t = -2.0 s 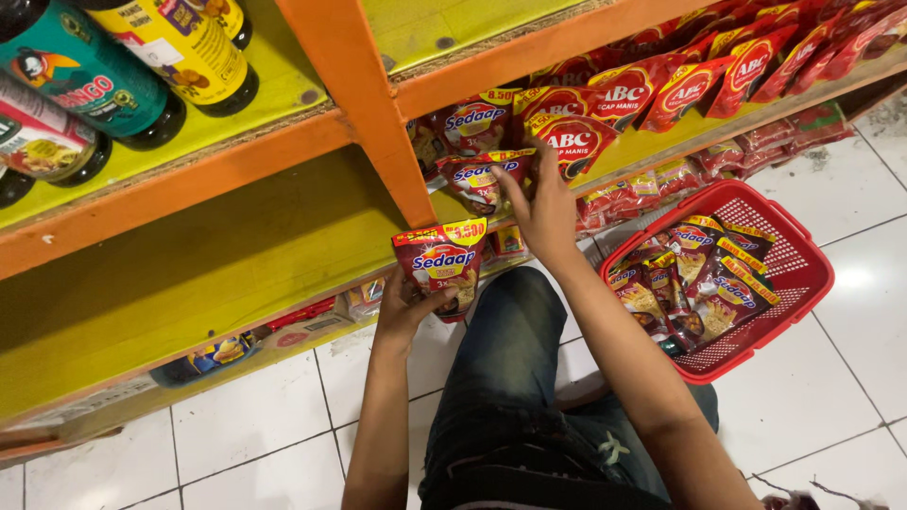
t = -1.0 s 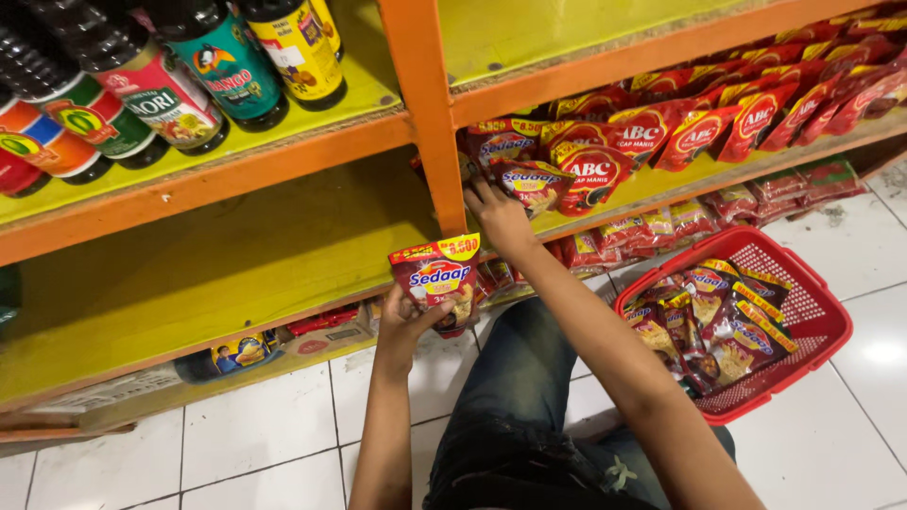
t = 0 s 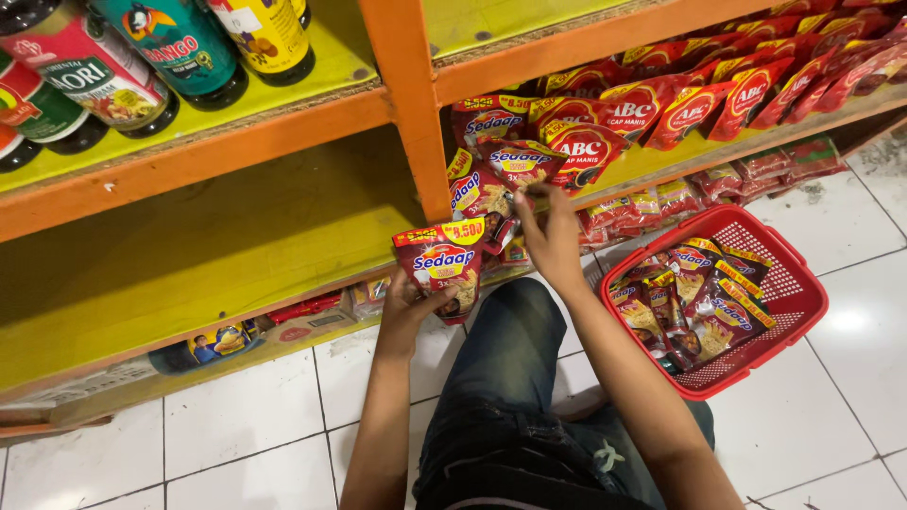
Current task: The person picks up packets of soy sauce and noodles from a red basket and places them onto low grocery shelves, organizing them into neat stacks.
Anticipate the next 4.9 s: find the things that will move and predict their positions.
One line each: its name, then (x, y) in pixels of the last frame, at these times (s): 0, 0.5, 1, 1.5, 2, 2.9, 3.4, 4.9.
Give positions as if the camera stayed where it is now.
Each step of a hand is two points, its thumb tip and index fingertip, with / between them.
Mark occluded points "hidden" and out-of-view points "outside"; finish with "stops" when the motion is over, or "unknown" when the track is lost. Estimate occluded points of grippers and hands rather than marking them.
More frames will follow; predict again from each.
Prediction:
Sedaap soy sauce pouch: (520, 166) (520, 166) (520, 166) (520, 166) (520, 166) (498, 165) (505, 171) (498, 142)
Sedaap soy sauce pouch: (478, 198) (488, 214) (482, 191) (470, 189) (468, 184) (396, 177) stops
right hand: (517, 201)/(530, 195) (509, 219)/(521, 213) (510, 211)/(521, 202) (489, 193)/(495, 194) (485, 189)/(493, 189) (513, 181)/(526, 166) (523, 175)/(520, 173) (497, 182)/(478, 129)

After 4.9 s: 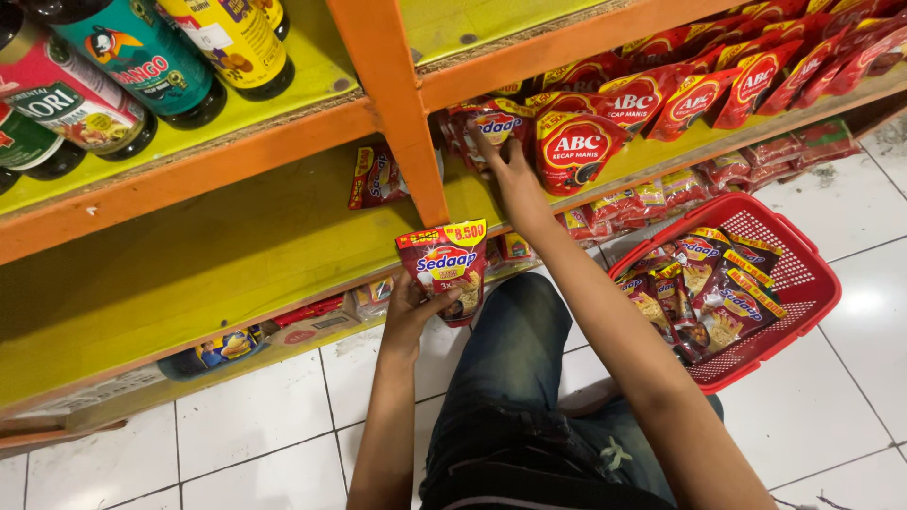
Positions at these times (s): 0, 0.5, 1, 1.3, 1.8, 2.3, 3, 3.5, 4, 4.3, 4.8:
Sedaap soy sauce pouch: (445, 269) (449, 268) (510, 230) (510, 165) stops
Sedaap soy sauce pouch: (385, 176) (385, 176) (385, 176) (385, 176) (385, 176) (346, 238) (394, 202) (402, 196) (428, 168) stops
left hand: (455, 294)/(438, 260) (459, 292)/(441, 258) (492, 274)/(473, 237) (420, 264)/(421, 249) (420, 213)/(402, 180) (379, 247)/(357, 237) (390, 227)/(371, 202) (394, 212)/(394, 206) (405, 206)/(388, 200) (581, 316)/(591, 290) (617, 312)/(629, 291)
right hand: (494, 177)/(472, 125) (496, 180)/(503, 124) (553, 215)/(548, 214) (547, 164)/(551, 161) (488, 243)/(495, 235) (508, 237)/(514, 224) (521, 236)/(521, 226) (516, 245)/(513, 236) (588, 244)/(584, 236) (660, 282)/(659, 274) (670, 297)/(688, 292)

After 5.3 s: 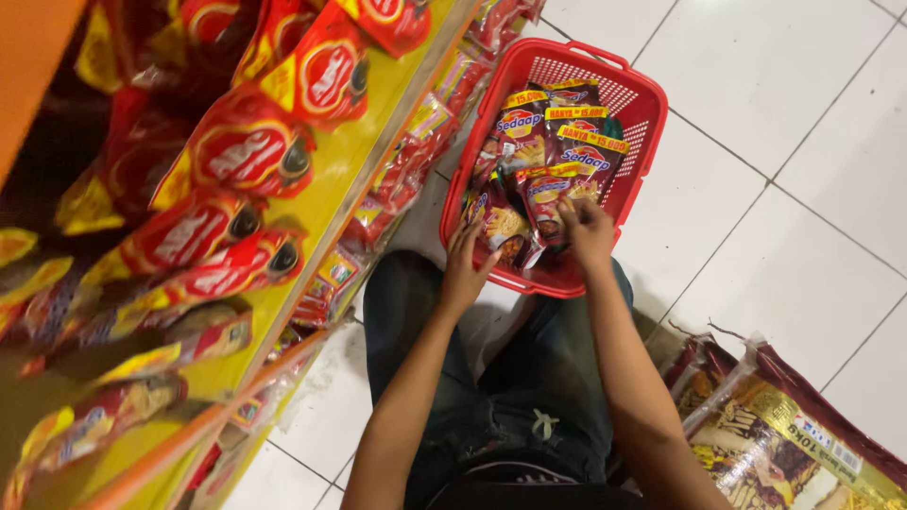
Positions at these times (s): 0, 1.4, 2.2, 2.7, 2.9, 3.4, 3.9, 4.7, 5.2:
Sedaap soy sauce pouch: (99, 425) (101, 391) (88, 403) (30, 425) stops
Sedaap soy sauce pouch: (550, 198) (180, 384) (163, 407) (150, 417) stops
Sedaap soy sauce pouch: hidden hidden hidden hidden hidden (496, 229) (499, 207) (464, 412) outside
left hand: (496, 253)/(479, 221) (127, 389)/(112, 381) (105, 399)/(98, 381) (101, 404)/(88, 397) (96, 408)/(58, 402) (446, 341)/(433, 315) (487, 275)/(476, 239) (449, 425)/(428, 364) outside
right hand: (559, 206)/(560, 210) (206, 349)/(233, 330) (191, 349)/(202, 338) (210, 348)/(198, 324) (235, 340)/(224, 316) (515, 241)/(519, 227) (491, 198)/(494, 167) (451, 403)/(449, 383) outside

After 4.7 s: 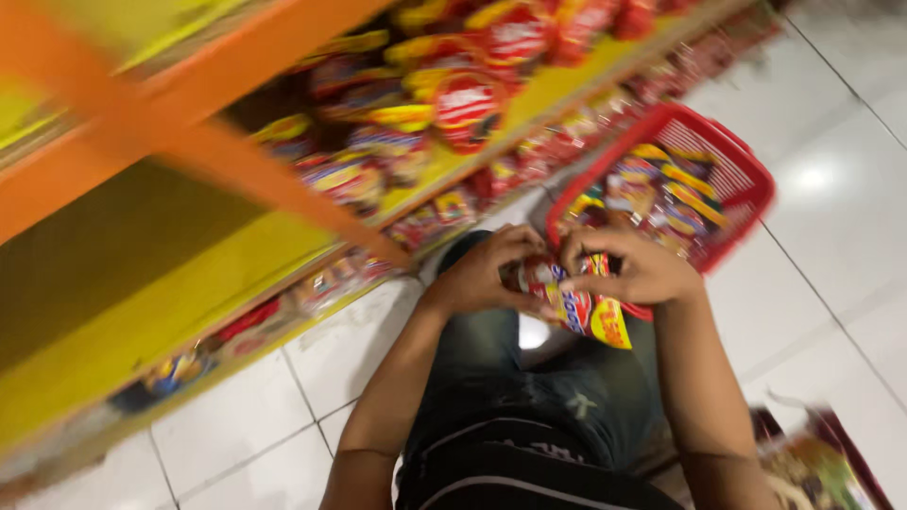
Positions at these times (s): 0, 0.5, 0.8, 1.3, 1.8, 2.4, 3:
red plastic basket: (663, 205) (663, 205) (663, 205) (663, 205) (663, 205) (663, 205) (649, 218)
Sedaap soy sauce pouch: (574, 295) (250, 271) (278, 226) (296, 190) (296, 185) (276, 143) hidden
left hand: (545, 314)/(550, 258) (270, 286)/(244, 271) (290, 245)/(258, 238) (303, 216)/(286, 221) (315, 204)/(287, 209) (450, 269)/(465, 268) (562, 207)/(552, 196)
right hand: (566, 284)/(569, 270) (362, 285)/(342, 251) (397, 280)/(387, 254) (413, 273)/(405, 258) (429, 262)/(421, 252) (702, 233)/(699, 229) (674, 276)/(684, 287)

